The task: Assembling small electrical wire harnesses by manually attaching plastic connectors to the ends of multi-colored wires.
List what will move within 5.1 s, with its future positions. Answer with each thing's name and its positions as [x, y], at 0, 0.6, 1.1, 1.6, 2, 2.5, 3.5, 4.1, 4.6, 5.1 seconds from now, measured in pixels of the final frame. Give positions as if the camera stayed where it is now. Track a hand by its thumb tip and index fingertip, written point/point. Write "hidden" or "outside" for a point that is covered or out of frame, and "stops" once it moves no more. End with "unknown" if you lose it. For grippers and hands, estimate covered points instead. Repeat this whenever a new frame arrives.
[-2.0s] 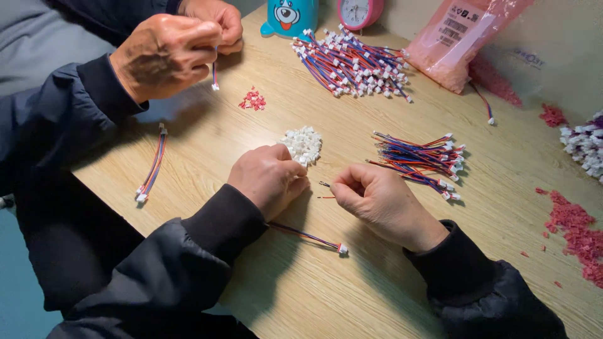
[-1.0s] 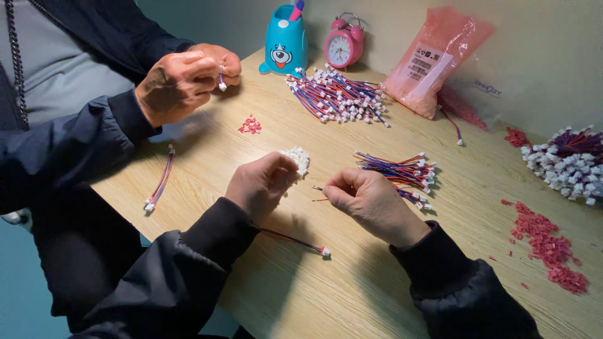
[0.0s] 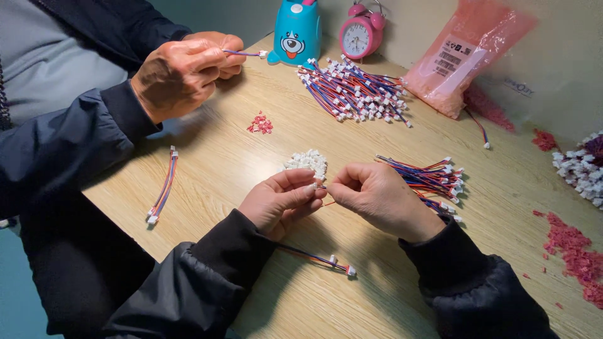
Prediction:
right hand: [330, 189]/[332, 192] [331, 189]/[334, 193] [333, 193]/[344, 199] [332, 196]/[336, 201] [334, 197]/[341, 199] [333, 193]/[339, 199] [324, 190]/[327, 194] [329, 190]/[333, 192] stops

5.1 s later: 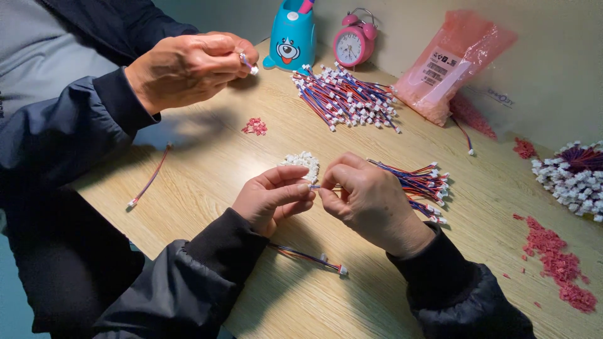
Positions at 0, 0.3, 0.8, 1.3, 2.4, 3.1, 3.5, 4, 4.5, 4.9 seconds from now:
multi-colored wire harness: [320, 187] [318, 188] [352, 186] [347, 204] [200, 201] stops
multi-colored wire harness: [306, 257] [306, 257] [306, 257] [308, 277] [193, 188] stops
multi-colored wire harness: hidden hidden hidden hidden [402, 204] [396, 202] [422, 205] [422, 254] [380, 234] [349, 217]
small white plastic connector: [310, 186] [310, 186] [331, 185] [327, 203] hidden hidden hidden hidden hidden hidden
left hand: [308, 188]/[306, 172] [306, 187]/[304, 171] [307, 234]/[314, 212] [298, 262]/[294, 272] [291, 243]/[301, 233] [349, 297]/[362, 289] [363, 289]/[374, 260] [414, 255]/[411, 260] [338, 234]/[340, 233] [342, 220]/[343, 213]
right hand: [323, 191]/[331, 195] [319, 188]/[325, 194] [360, 199]/[354, 193] [355, 220]/[351, 216] [437, 223]/[445, 219] [428, 212]/[431, 209] [448, 219]/[458, 211] [437, 269]/[436, 261] [416, 243]/[414, 212] [361, 221]/[362, 229]

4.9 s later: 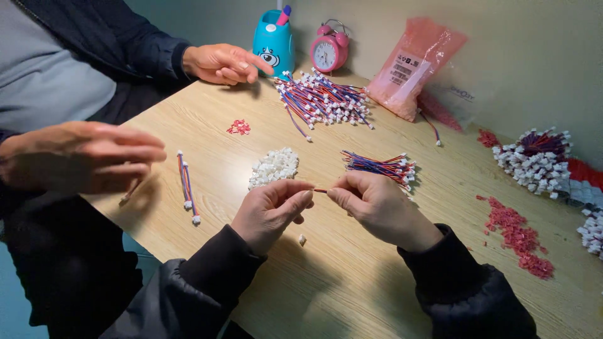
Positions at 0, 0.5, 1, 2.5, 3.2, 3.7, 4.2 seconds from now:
multi-colored wire harness: [320, 191] [315, 193] [317, 190] [317, 204] [314, 206] [313, 208] [310, 211]
small white plastic connector: [301, 239] [301, 239] [301, 239] hidden [300, 203] [302, 206] [303, 211]
left hand: [314, 194]/[316, 190] [308, 190]/[309, 189] [309, 191]/[309, 190] [292, 202]/[294, 199] [295, 204]/[298, 195] [297, 205]/[298, 194] [300, 209]/[300, 195]
right hand: [330, 193]/[332, 200] [322, 195]/[326, 205] [324, 192]/[327, 198] [320, 207]/[316, 207] [315, 208]/[318, 211] [316, 210]/[319, 215] [308, 213]/[318, 220]

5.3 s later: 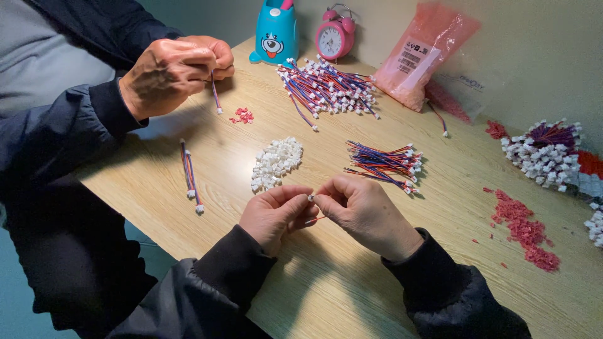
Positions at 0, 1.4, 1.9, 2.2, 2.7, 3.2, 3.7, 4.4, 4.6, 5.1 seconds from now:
multi-colored wire harness: [316, 200] [322, 193] [322, 193] [321, 195] [309, 193] [211, 186] [213, 188] [218, 193] stops
multi-colored wire harness: hidden hidden hidden hidden hidden [380, 178] [410, 149] [383, 179] [385, 177] [349, 187]
small white plastic connector: [311, 198] [307, 194] [306, 193] [307, 195] [293, 188] hidden hidden hidden hidden hidden
left hand: [308, 198]/[310, 192] [301, 192]/[299, 180] [300, 192]/[299, 180] [303, 194]/[300, 180] [290, 187]/[290, 175] [188, 150]/[194, 159] [284, 170]/[289, 147] [376, 184]/[386, 174] [379, 183]/[387, 178] [316, 196]/[317, 196]
right hand: [318, 200]/[317, 202] [322, 197]/[325, 198] [321, 196]/[328, 200] [321, 199]/[326, 202] [311, 202]/[313, 201] [404, 195]/[411, 189] [436, 158]/[439, 149] [385, 184]/[380, 164] [388, 180]/[389, 162] [389, 179]/[385, 164]

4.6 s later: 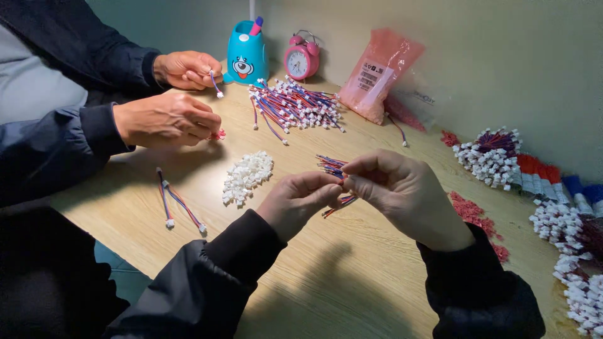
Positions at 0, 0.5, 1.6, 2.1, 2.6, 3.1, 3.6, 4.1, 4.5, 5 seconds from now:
multi-colored wire harness: [343, 183] [315, 194] [296, 202] [291, 211] [292, 217] stops
left hand: [339, 189]/[346, 184] [284, 205]/[286, 205] [283, 204]/[283, 203] [247, 201]/[248, 192] [243, 203]/[246, 203] [256, 216]/[257, 206] [276, 217]/[275, 209] [272, 212]/[277, 205] [274, 212]/[280, 207] [277, 215]/[281, 208]
right hand: [343, 184]/[343, 168] [348, 185]/[345, 172] [300, 198]/[298, 201] [293, 212]/[291, 214] [295, 218]/[293, 220] [295, 221]/[291, 223] [295, 219]/[291, 220] [294, 221]/[293, 222] stops

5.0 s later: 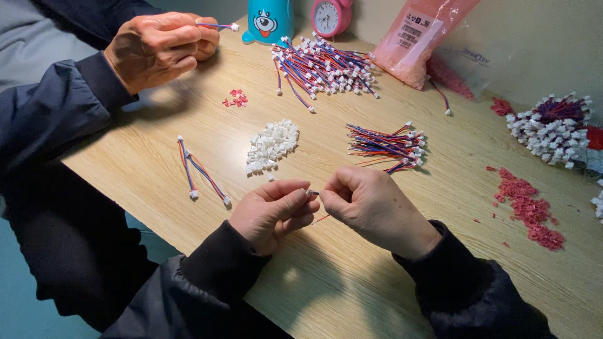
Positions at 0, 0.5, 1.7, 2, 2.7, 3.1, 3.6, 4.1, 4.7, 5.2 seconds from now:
multi-colored wire harness: [318, 194] [314, 197] [318, 188] [318, 188] [317, 191] [316, 190] [313, 193] [334, 225] [344, 230] [344, 230]
left hand: [304, 192]/[307, 184] [307, 195]/[308, 188] [299, 187]/[304, 183] [298, 187]/[304, 183] [300, 186]/[303, 183] [294, 186]/[297, 182] [300, 189]/[302, 186] [296, 213]/[301, 205] [314, 214]/[320, 203] [350, 187]/[344, 160]
right hand: [324, 196]/[327, 201] [316, 198]/[319, 203] [321, 191]/[326, 195] [322, 190]/[329, 195] [316, 193]/[322, 198] [313, 191]/[320, 191] [313, 196]/[316, 196] [403, 162]/[396, 160] [404, 164]/[407, 163] [401, 153]/[408, 149]

